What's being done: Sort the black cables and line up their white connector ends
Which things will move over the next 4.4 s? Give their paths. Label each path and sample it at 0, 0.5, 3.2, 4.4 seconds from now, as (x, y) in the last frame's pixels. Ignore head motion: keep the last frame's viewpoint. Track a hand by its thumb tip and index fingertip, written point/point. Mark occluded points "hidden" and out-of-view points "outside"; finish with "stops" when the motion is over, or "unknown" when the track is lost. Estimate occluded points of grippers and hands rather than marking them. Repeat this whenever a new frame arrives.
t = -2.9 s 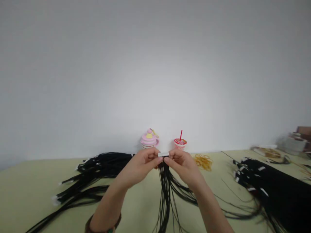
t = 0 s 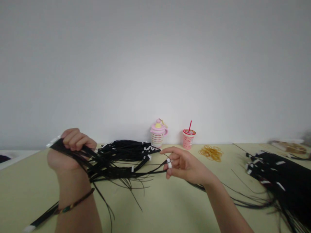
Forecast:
black cable bundle with white connectors: (104, 168) (104, 170) (120, 184) (139, 166)
left hand: (69, 141)/(64, 141) (65, 134)/(61, 136) (105, 130)/(95, 133) (125, 135)/(119, 133)
right hand: (167, 173)/(162, 155) (165, 182)/(163, 175) (182, 220)/(171, 212) (175, 149)/(174, 155)

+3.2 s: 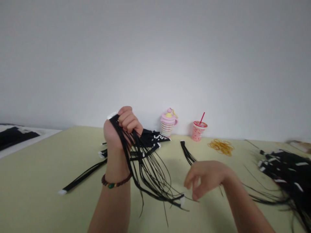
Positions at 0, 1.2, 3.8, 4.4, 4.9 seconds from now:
black cable bundle with white connectors: (143, 165) (156, 151) (180, 169) (193, 166) (190, 172)
left hand: (128, 113)/(118, 115) (141, 121)/(135, 118) (190, 130)/(188, 149) (205, 150)/(188, 161) (164, 117)/(161, 127)
right hand: (199, 203)/(187, 195) (197, 138)/(195, 144) (201, 140)/(197, 148) (208, 130)/(202, 137) (185, 141)/(180, 148)

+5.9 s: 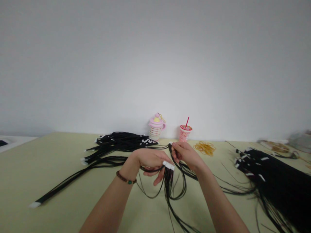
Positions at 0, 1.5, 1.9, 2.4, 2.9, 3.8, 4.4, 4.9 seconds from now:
black cable bundle with white connectors: (169, 183) (166, 166) (164, 164) (158, 157) (168, 155) (169, 157) (168, 158) (165, 158)
left hand: (169, 171)/(168, 180) (168, 146)/(163, 150) (168, 141)/(168, 147) (158, 135)/(160, 138) (162, 129)/(168, 132) (163, 133)/(170, 136) (163, 135)/(169, 137) (161, 132)/(166, 136)
right hand: (171, 143)/(173, 152) (171, 141)/(167, 148) (172, 144)/(177, 144) (181, 143)/(180, 146) (181, 138)/(182, 136) (171, 147)/(169, 150) (171, 149)/(170, 154) (180, 152)/(177, 149)

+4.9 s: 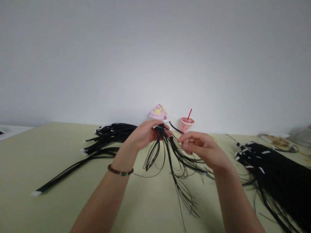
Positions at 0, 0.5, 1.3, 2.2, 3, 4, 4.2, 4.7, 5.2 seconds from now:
black cable bundle with white connectors: (168, 150) (162, 148) (158, 166) (151, 187) (152, 187) (151, 188) (152, 188) (152, 189) (154, 192)
left hand: (163, 123)/(169, 127) (160, 121)/(164, 126) (157, 142)/(159, 147) (151, 162)/(153, 169) (149, 166)/(155, 169) (152, 163)/(154, 170) (152, 162)/(154, 171) (154, 162)/(154, 170) (153, 161)/(154, 168)
right hand: (185, 144)/(181, 142) (251, 117)/(246, 116) (163, 145)/(164, 150) (157, 170)/(159, 176) (156, 170)/(160, 176) (155, 169)/(159, 177) (155, 170)/(159, 177) (156, 168)/(157, 171) (175, 172)/(179, 178)

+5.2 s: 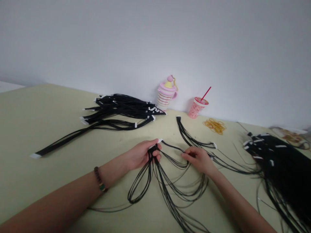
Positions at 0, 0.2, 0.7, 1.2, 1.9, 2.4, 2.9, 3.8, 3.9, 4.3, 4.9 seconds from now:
black cable bundle with white connectors: (158, 170) (162, 162) (161, 150) (149, 170) (144, 175) (144, 179) (146, 176) (142, 185) (142, 185) (143, 188) (142, 188)
left hand: (160, 140)/(160, 148) (156, 135)/(157, 139) (139, 121)/(146, 123) (137, 149)/(142, 153) (140, 153)/(147, 163) (144, 157)/(148, 168) (141, 153)/(147, 162) (142, 152)/(146, 166) (143, 152)/(147, 166) (144, 155)/(148, 169) (145, 155)/(148, 171)
right hand: (182, 154)/(185, 159) (193, 159)/(182, 163) (176, 187)/(172, 186) (182, 194)/(174, 187) (150, 170)/(144, 170) (147, 170)/(144, 171) (167, 167)/(165, 169) (147, 162)/(147, 167) (148, 162)/(149, 167) (149, 160)/(149, 165) (151, 165)/(146, 166)

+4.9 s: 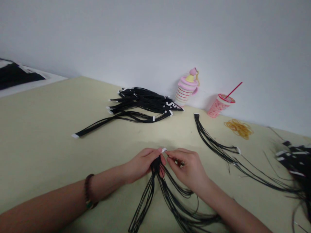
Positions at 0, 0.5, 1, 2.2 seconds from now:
black cable bundle with white connectors: (160, 179) (161, 182) (161, 171) (163, 168)
left hand: (164, 148)/(166, 164) (166, 152)/(166, 167) (158, 142)/(161, 151) (161, 143)/(165, 153)
right hand: (169, 159)/(164, 159) (169, 157)/(169, 152) (189, 159)/(186, 156) (174, 165)/(166, 161)

